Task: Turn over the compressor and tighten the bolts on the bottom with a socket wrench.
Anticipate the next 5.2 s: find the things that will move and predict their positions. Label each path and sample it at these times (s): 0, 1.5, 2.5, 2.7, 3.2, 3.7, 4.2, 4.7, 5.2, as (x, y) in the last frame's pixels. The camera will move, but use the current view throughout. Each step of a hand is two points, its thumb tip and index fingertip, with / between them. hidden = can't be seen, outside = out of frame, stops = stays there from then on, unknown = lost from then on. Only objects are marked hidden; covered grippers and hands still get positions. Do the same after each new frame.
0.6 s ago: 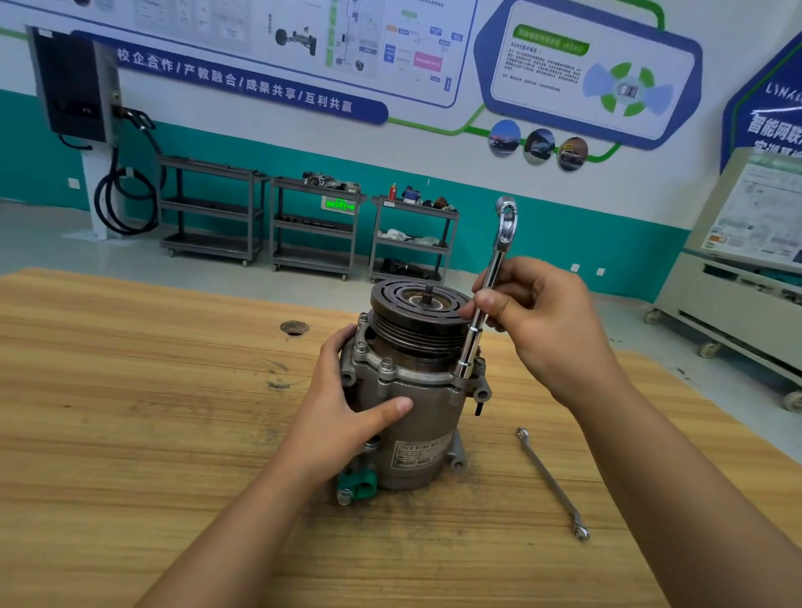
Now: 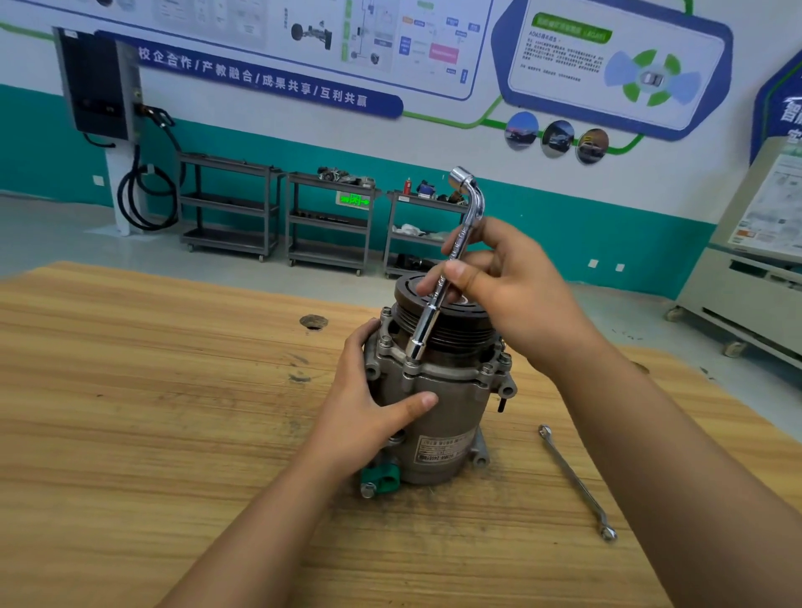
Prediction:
L-shaped chrome socket wrench: (449, 266) (550, 266) (577, 235) (537, 264) (529, 248) (521, 254) (508, 254) (511, 259) (558, 315)
left hand: (437, 396)/(382, 313) (436, 399)/(384, 313) (434, 397)/(381, 312) (435, 398)/(384, 311) (424, 402)/(388, 319) (422, 406)/(389, 318) (425, 403)/(394, 318) (432, 413)/(396, 321) (432, 407)/(387, 327)
right hand: (440, 261)/(438, 248) (546, 260)/(532, 259) (572, 230)/(559, 227) (537, 256)/(522, 257) (523, 245)/(516, 246) (516, 243)/(511, 244) (497, 259)/(497, 259) (500, 258)/(499, 257) (543, 291)/(546, 298)

